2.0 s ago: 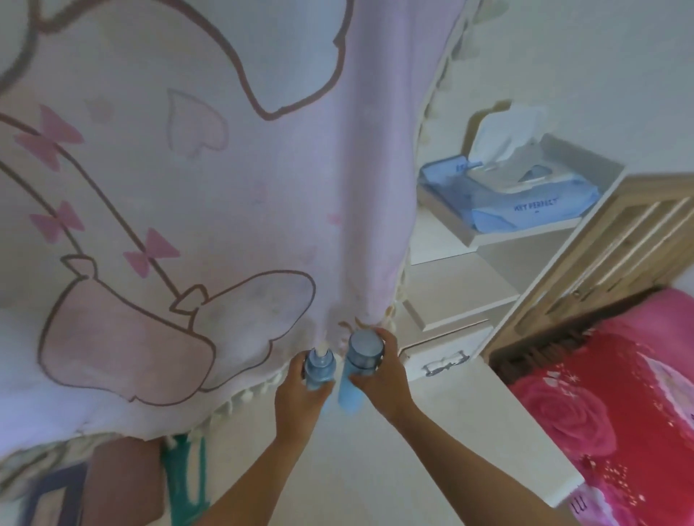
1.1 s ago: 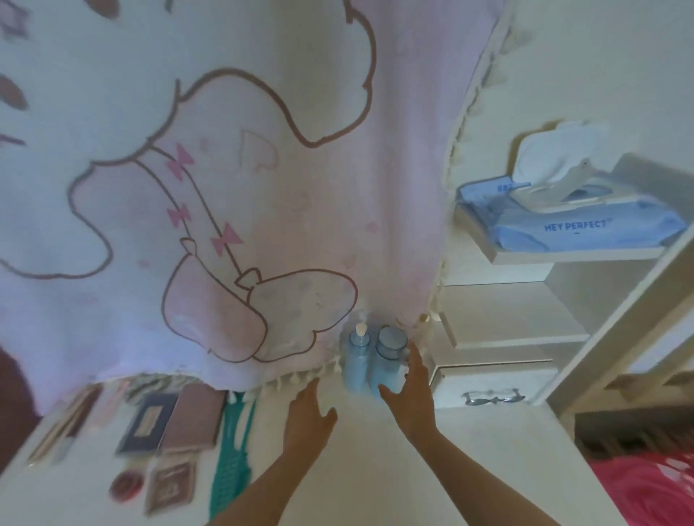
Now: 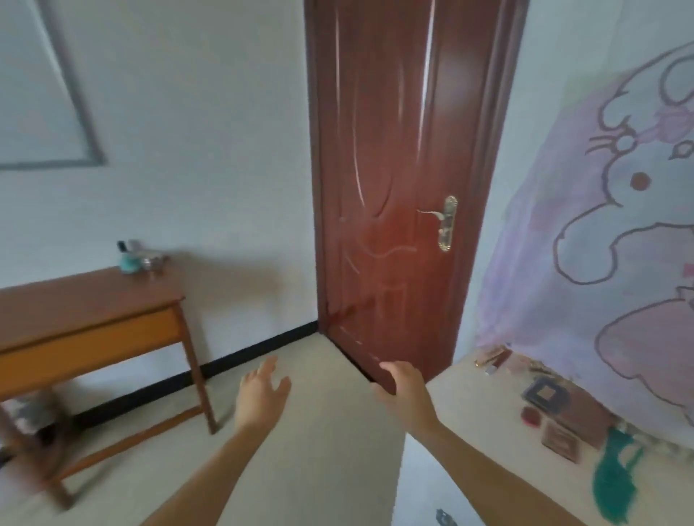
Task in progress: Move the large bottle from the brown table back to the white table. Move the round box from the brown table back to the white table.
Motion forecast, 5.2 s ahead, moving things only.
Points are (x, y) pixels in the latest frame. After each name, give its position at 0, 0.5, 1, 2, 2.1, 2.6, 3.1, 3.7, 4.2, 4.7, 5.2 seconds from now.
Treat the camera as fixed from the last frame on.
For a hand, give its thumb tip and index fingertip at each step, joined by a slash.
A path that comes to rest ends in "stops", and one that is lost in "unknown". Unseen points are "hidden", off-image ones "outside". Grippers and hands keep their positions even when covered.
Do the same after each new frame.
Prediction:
teal round jar: (130, 264) (130, 264) (130, 264) (130, 264) (130, 264) (130, 264) (127, 262) (133, 255) (196, 260) (294, 321) (403, 347)
pink round powder box: (153, 262) (153, 262) (153, 262) (153, 262) (153, 262) (153, 262) (146, 263) (165, 259) (223, 276) (305, 370) (427, 431)
left hand: (284, 375)/(272, 354) outside (65, 339)/(53, 332) (66, 292)/(56, 291) (70, 289)/(61, 287) (106, 264)/(96, 259) (133, 260)/(122, 253) (136, 255)/(134, 245) (191, 261)/(200, 248) (280, 330)/(301, 311) (391, 353)/(414, 332)
right hand: (370, 385)/(379, 367) (133, 366)/(143, 347) (155, 313)/(157, 304) (135, 275)/(140, 269) (137, 269)/(142, 264) (143, 262)/(149, 255) (139, 267)/(146, 257) (151, 261)/(164, 250) (204, 275)/(223, 264) (287, 359)/(306, 351) (398, 414)/(432, 416)

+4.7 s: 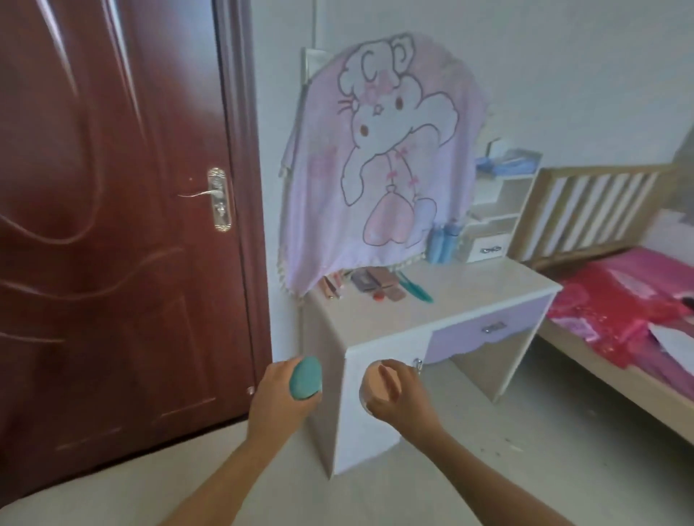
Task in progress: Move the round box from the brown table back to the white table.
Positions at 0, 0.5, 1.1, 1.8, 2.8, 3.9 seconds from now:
teal round jar: (305, 379) (382, 298) (428, 294) (430, 270) (419, 257) hidden
pink round powder box: (378, 386) (446, 318) (478, 307) (458, 272) (429, 261) hidden
left hand: (322, 395)/(306, 359) (392, 306)/(381, 282) (435, 299)/(428, 284) (438, 273)/(425, 263) (422, 270)/(407, 260) outside
right hand: (364, 400)/(375, 368) (434, 329)/(444, 309) (475, 317)/(478, 298) (456, 277)/(458, 268) (431, 267)/(430, 255) (389, 436)/(349, 412)

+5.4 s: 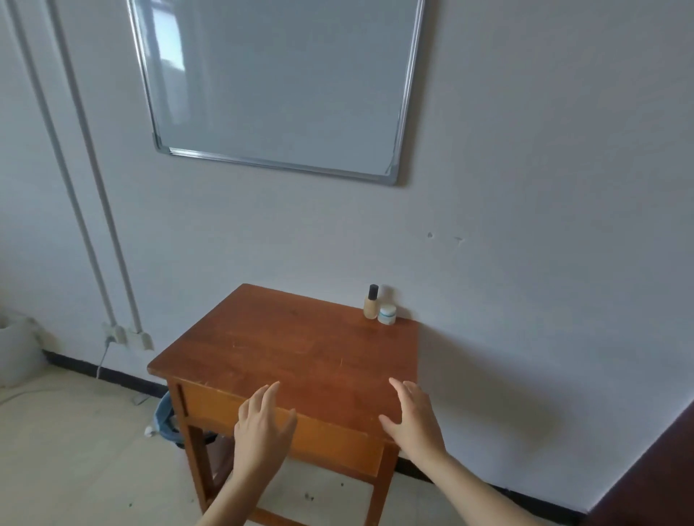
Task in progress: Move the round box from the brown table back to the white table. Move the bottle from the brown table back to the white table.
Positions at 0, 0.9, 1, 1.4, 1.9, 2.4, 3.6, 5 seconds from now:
foundation bottle with black cap: (371, 304) (371, 304) (371, 304) (371, 304) (372, 303) (480, 367) hidden hidden
small white cream jar: (387, 314) (387, 314) (387, 314) (387, 314) (393, 312) (539, 424) hidden hidden
left hand: (291, 403)/(276, 375) (352, 335)/(340, 320) (352, 333)/(341, 318) (372, 312)/(365, 299) (378, 307)/(371, 303) (482, 374)/(478, 371) unknown
right hand: (377, 408)/(389, 370) (395, 333)/(403, 316) (392, 329)/(401, 314) (383, 315)/(390, 305) (383, 310)/(394, 304) (513, 412)/(551, 412) unknown

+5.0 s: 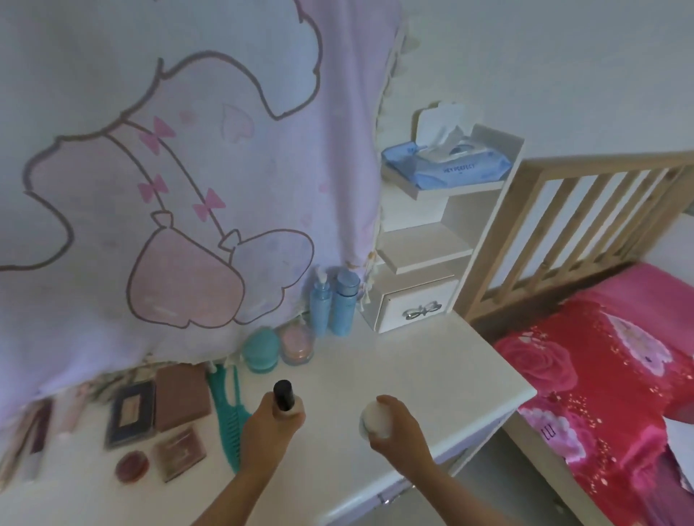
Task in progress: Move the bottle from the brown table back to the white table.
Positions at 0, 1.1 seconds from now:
foundation bottle with black cap: (286, 402) (339, 336)
small white cream jar: (376, 421) (360, 338)
left hand: (304, 411)/(293, 404) (345, 337)/(336, 339)
right hand: (369, 435)/(378, 398) (363, 344)/(355, 323)

